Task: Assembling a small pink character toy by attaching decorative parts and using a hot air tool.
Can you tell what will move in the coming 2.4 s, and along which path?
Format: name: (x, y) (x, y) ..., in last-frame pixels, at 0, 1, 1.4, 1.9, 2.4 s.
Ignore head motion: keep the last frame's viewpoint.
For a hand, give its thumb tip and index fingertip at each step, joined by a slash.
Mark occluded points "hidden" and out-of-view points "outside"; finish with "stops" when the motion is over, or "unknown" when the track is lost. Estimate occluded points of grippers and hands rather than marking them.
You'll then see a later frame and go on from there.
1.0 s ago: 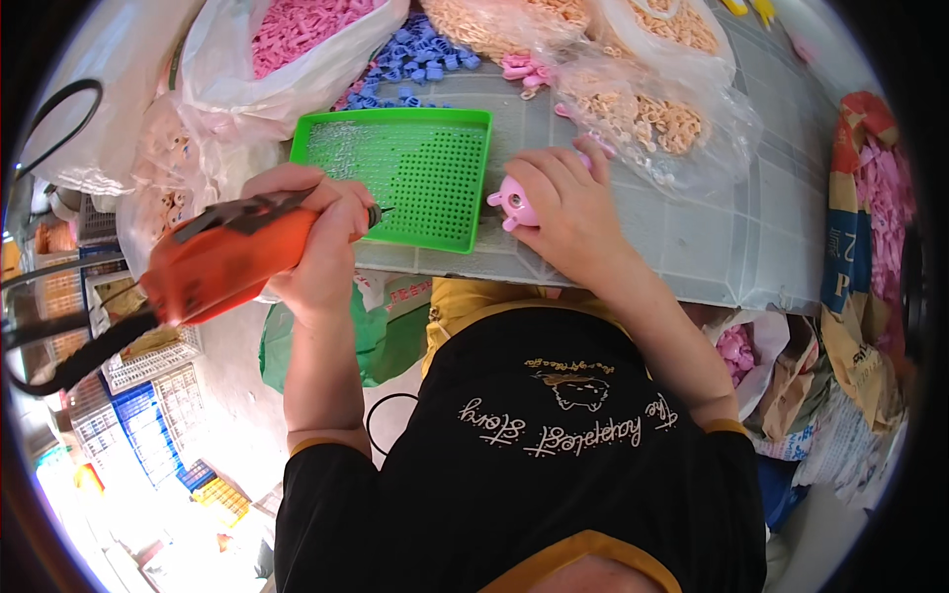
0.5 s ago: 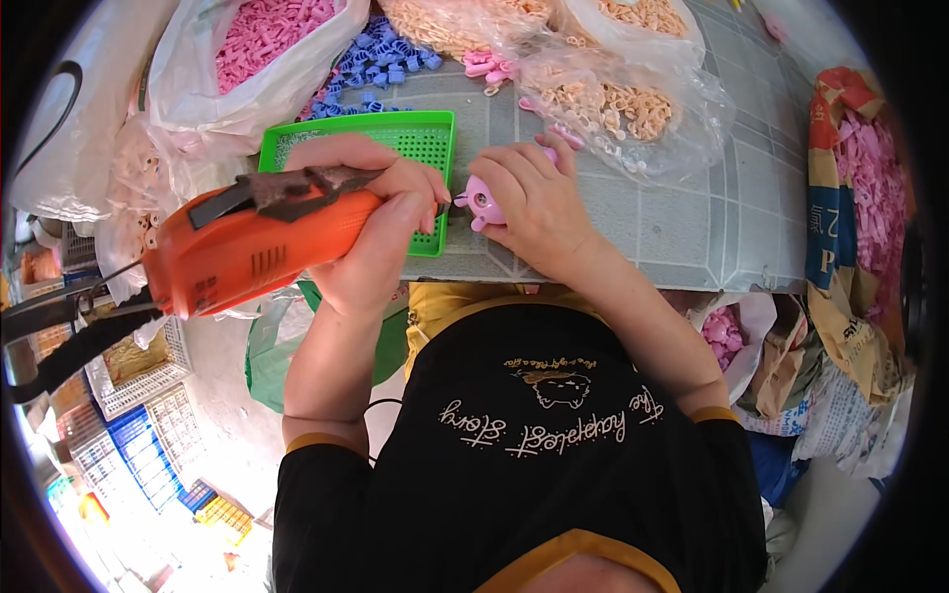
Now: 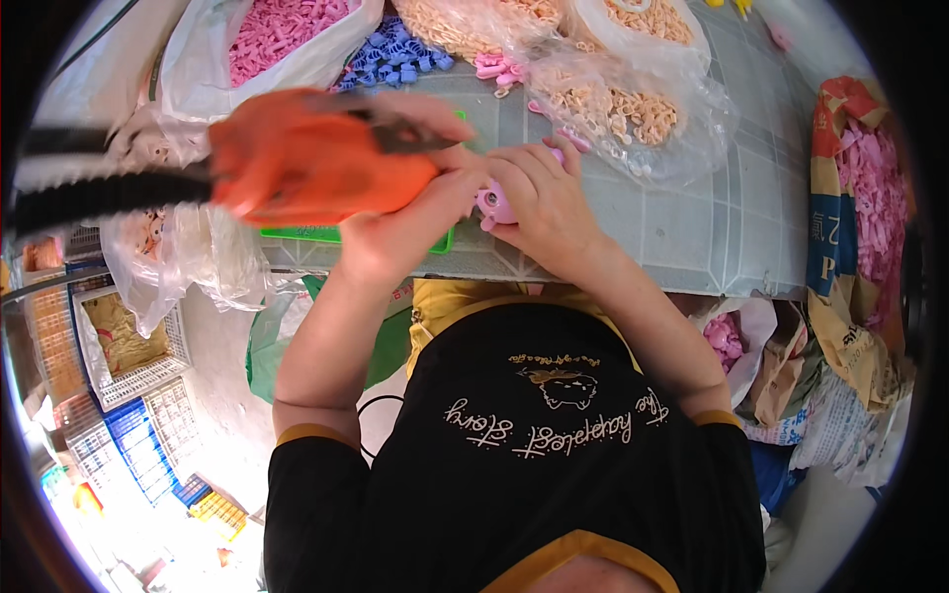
orange electric screwdriver: (326, 157) (232, 265) (276, 217) (339, 136) (268, 123)
small pink character toy: (498, 202) (500, 177) (488, 175) stops
left hand: (452, 175)/(445, 133) (322, 217)/(295, 185) (421, 184)/(385, 128) (467, 160)/(460, 123) (360, 114)/(343, 80)
right hand: (494, 225)/(484, 171) (506, 210)/(511, 147) (500, 197)/(501, 164) stops

